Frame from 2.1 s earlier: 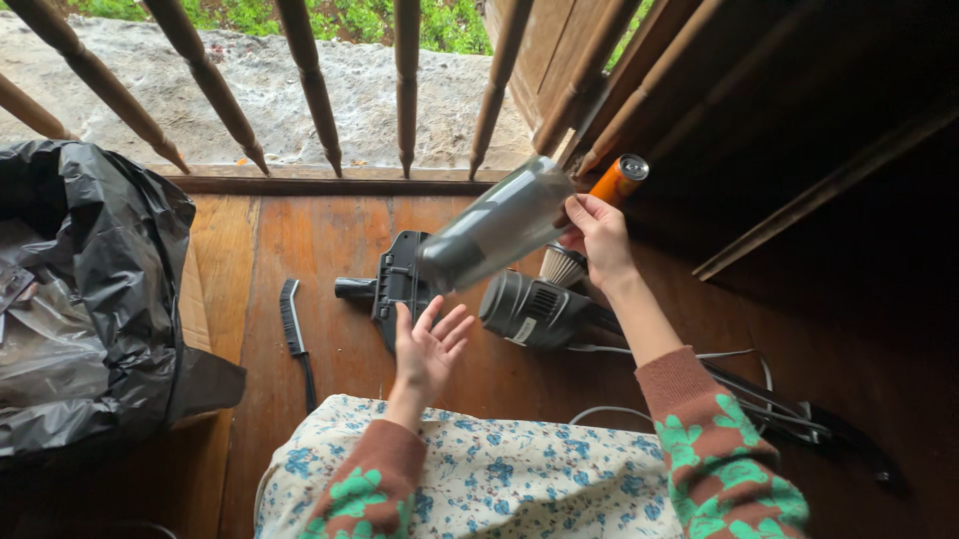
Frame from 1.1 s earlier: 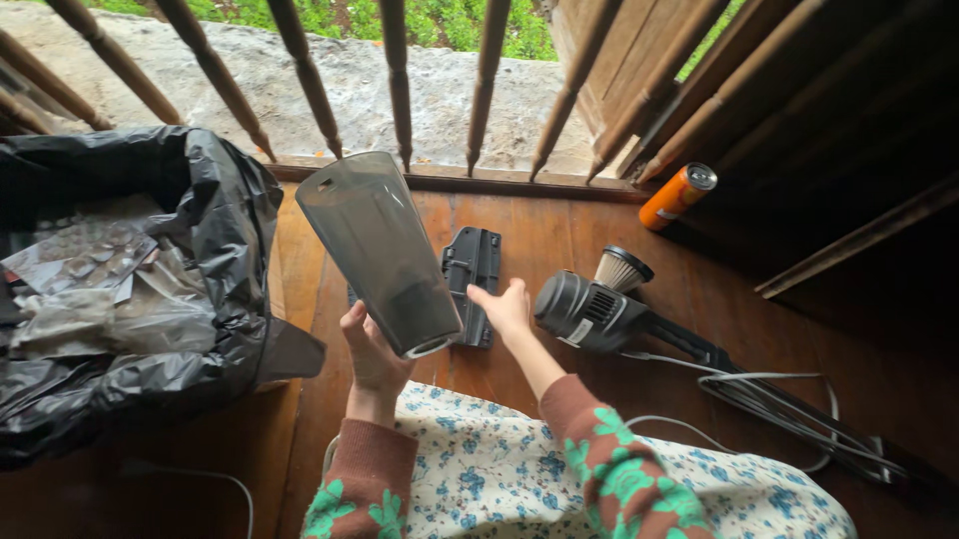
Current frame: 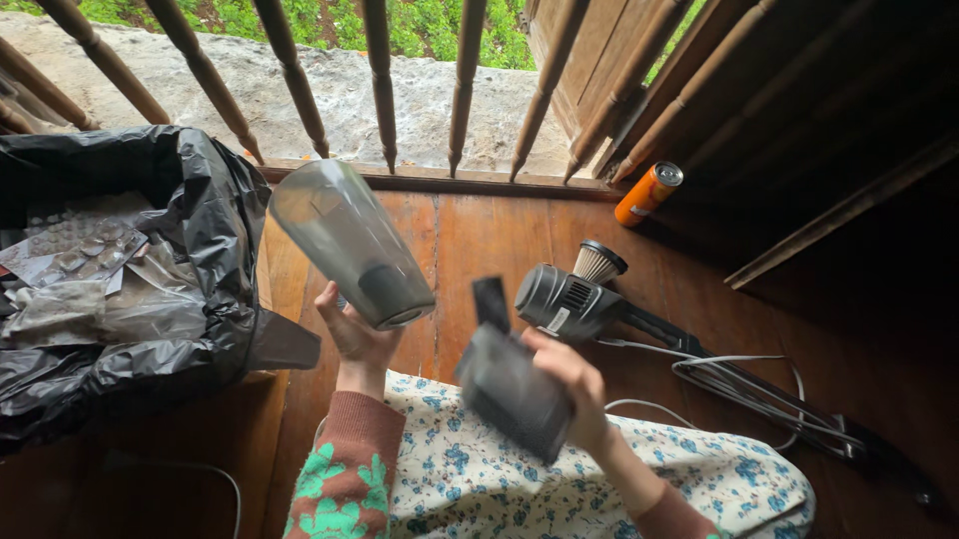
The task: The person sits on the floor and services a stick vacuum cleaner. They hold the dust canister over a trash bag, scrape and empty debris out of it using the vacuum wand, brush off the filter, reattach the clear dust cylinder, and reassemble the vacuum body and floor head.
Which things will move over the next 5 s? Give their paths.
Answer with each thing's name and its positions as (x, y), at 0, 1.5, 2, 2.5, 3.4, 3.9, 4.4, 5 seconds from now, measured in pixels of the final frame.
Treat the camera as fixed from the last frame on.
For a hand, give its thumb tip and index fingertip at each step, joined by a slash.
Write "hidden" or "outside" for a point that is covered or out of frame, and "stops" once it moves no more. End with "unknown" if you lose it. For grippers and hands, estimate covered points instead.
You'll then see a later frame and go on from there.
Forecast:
clear plastic dust canister: (352, 246) (411, 262) (398, 265) (431, 278) (373, 256) (423, 265) (446, 293) (445, 290)
dark grey vacuum floor head: (514, 389) (460, 430) (444, 430) (445, 433) (499, 337) (470, 337) (476, 332) (488, 319)
left hand: (324, 283)/(374, 253) (382, 291)/(448, 272) (361, 299)/(431, 269) (395, 301)/(462, 285) (406, 301)/(393, 267) (459, 315)/(399, 276) (457, 344)/(405, 286) (462, 337)/(416, 282)
right hand: (534, 382)/(538, 354) (497, 414)/(484, 390) (485, 413)/(478, 385) (475, 423)/(471, 385) (566, 337)/(511, 334) (488, 333)/(484, 334) (482, 331)/(477, 296) (599, 258)/(610, 240)

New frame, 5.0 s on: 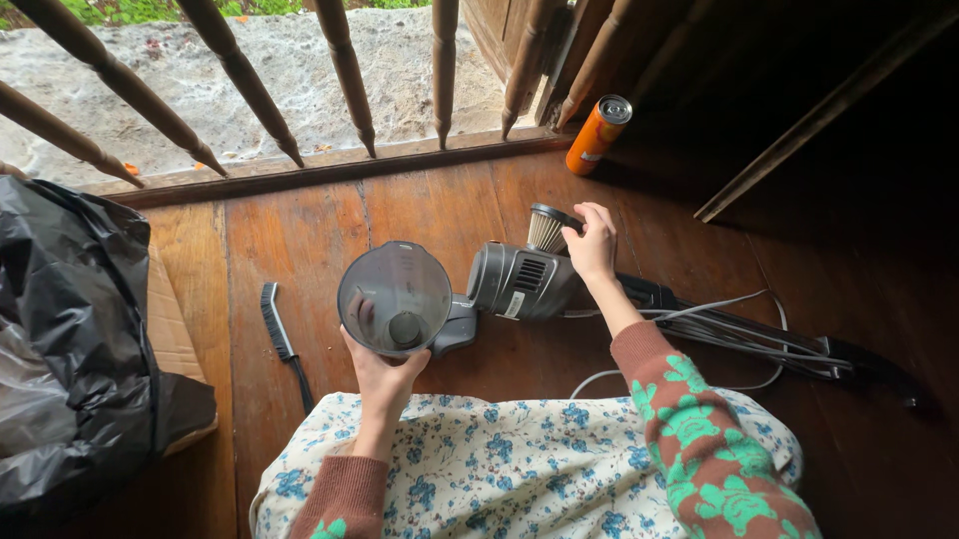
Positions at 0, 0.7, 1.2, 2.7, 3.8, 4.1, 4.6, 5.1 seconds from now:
clear plastic dust canister: (396, 301) (398, 295) (415, 297) (414, 315) (414, 313) (413, 322) (417, 318) (420, 314)
dark grey vacuum floor head: (450, 325) (454, 319) (412, 320) (361, 313) (360, 316) (361, 315) (362, 315) (418, 335)
pleated cone filter with black rim: (550, 228) (522, 204) (436, 244) (394, 309) (403, 299) (394, 317) (400, 310) (407, 318)
left hand: (424, 350)/(361, 299) (422, 343)/(364, 294) (432, 345)/(370, 295) (441, 343)/(377, 296) (438, 347)/(373, 297) (438, 349)/(374, 298) (437, 348)/(374, 299) (363, 332)/(373, 301)
right hand: (564, 223)/(573, 201) (541, 214)/(546, 197) (496, 265)/(477, 252) (418, 306)/(417, 302) (418, 303)/(413, 301) (409, 301)/(412, 291) (417, 304)/(415, 297) (429, 291)/(431, 292)

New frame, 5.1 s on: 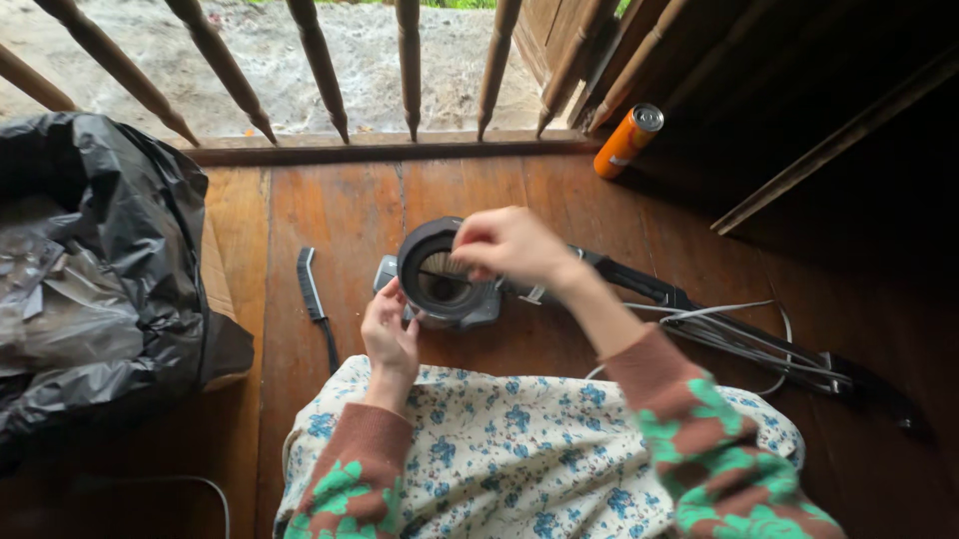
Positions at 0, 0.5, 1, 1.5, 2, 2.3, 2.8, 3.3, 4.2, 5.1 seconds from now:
clear plastic dust canister: (445, 284) (421, 280) (406, 276) (411, 278) (450, 338) (434, 317) (417, 296) (420, 296) (422, 270) (419, 259)
dark grey vacuum floor head: (442, 304) (474, 305) (471, 296) (476, 296) (414, 269) (372, 211) (373, 184) (365, 190) (342, 213) (329, 208)
pleated cone filter with black rim: (447, 273) (423, 277) (410, 278) (415, 280) (453, 345) (452, 347) (425, 331) (436, 329) (446, 283) (445, 271)
grey vacuum motor body with handle and cord: (557, 279) (557, 279) (572, 264) (568, 258) (566, 269) (571, 265) (561, 255) (557, 263) (557, 261) (551, 256)
left hand: (392, 294)/(402, 269) (381, 291)/(444, 308) (391, 284)/(431, 288) (409, 279)/(437, 282) (402, 304)/(419, 305) (379, 302)/(417, 297) (366, 294)/(412, 260) (370, 290)/(410, 259) (376, 271)/(397, 241) (401, 242)/(389, 238)
right hand: (462, 257)/(463, 259) (615, 262)/(615, 249) (606, 277)/(597, 242) (605, 289)/(605, 263) (580, 281)/(599, 303) (554, 265)/(585, 237) (528, 258)/(538, 218) (551, 274)/(579, 239) (539, 267)/(566, 248) (542, 265)/(566, 250)

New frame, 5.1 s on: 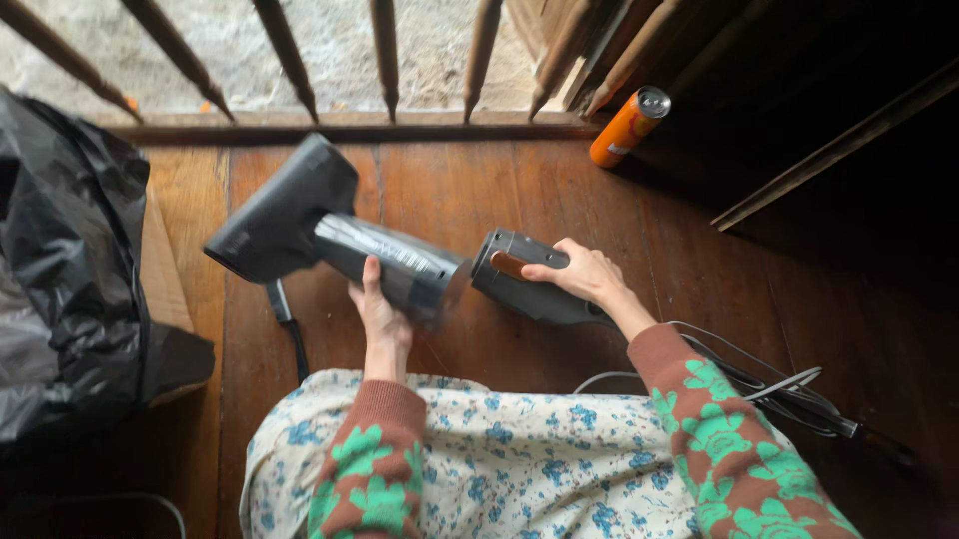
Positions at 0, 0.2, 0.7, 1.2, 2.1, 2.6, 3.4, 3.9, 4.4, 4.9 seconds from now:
clear plastic dust canister: (390, 266) (379, 254) (405, 235) (432, 216) (418, 243) (419, 248) (395, 263) (394, 265) (401, 241) (414, 223)
dark grey vacuum floor head: (285, 210) (247, 203) (289, 189) (330, 160) (279, 187) (297, 187) (240, 208) (239, 209) (286, 187) (285, 165)
pleated cone filter with black rim: (418, 280) (406, 263) (431, 244) (450, 228) (442, 255) (442, 259) (420, 266) (419, 266) (427, 249) (440, 229)
grey vacuum motor body with handle and cord: (533, 279) (535, 278) (536, 272) (553, 269) (562, 290) (555, 297) (519, 310) (520, 309) (523, 282) (541, 259)
left hand: (366, 251)/(357, 241) (371, 251)/(338, 231) (394, 235)/(370, 214) (422, 219)/(397, 199) (403, 249)/(424, 225) (407, 249)/(427, 230) (336, 283)/(402, 224) (332, 283)/(399, 223) (346, 266)/(398, 226) (376, 248)/(415, 226)
right hand: (526, 273)/(553, 254) (531, 270)/(568, 240) (536, 264)/(575, 256) (542, 258)/(574, 254) (550, 275)/(573, 268) (544, 281)/(574, 273) (523, 373)/(553, 324) (523, 369)/(541, 319) (538, 352)/(551, 274) (592, 274)/(573, 229)

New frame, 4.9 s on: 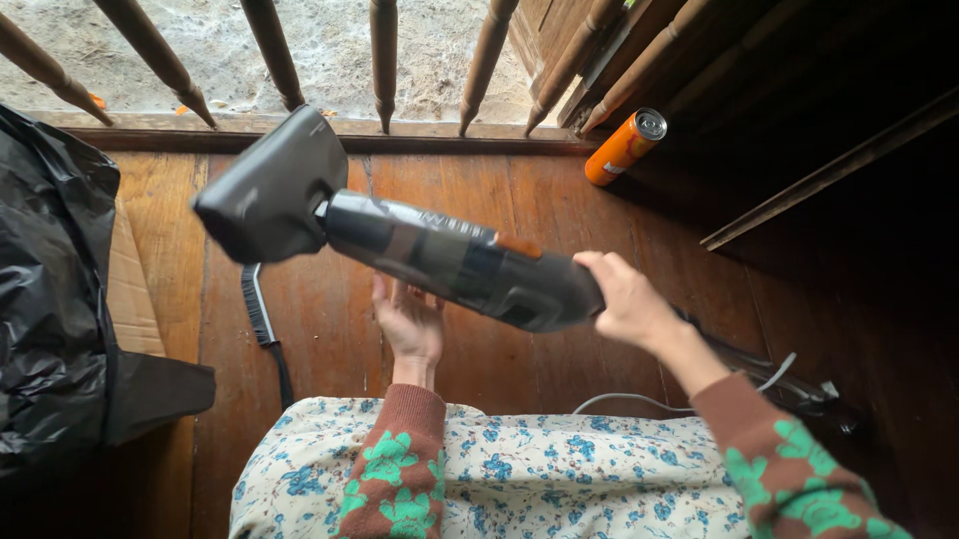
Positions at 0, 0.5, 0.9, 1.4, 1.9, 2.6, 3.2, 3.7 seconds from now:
clear plastic dust canister: (412, 249) (433, 226) (430, 225) (432, 239) (407, 266) (366, 277) (378, 277) (381, 295)
dark grey vacuum floor head: (274, 187) (320, 128) (332, 125) (332, 155) (265, 218) (234, 251) (252, 253) (255, 277)
pleated cone filter with black rim: (439, 256) (460, 232) (452, 231) (455, 245) (433, 272) (397, 288) (386, 285) (405, 300)
grey vacuum motor body with handle and cord: (542, 287) (547, 271) (534, 277) (544, 287) (539, 287) (501, 292) (499, 289) (506, 308)
left hand: (370, 273)/(411, 249) (401, 273)/(408, 247) (412, 277)/(409, 250) (383, 270)/(394, 250) (368, 282)/(391, 252) (375, 275)/(359, 266) (384, 271)/(383, 278) (418, 317)/(399, 314)
right hand: (594, 304)/(577, 258) (592, 286)/(559, 253) (578, 309)/(542, 265) (601, 305)/(553, 267) (592, 298)/(564, 254) (562, 299)/(540, 262) (561, 296)/(545, 252) (554, 346)/(554, 288)

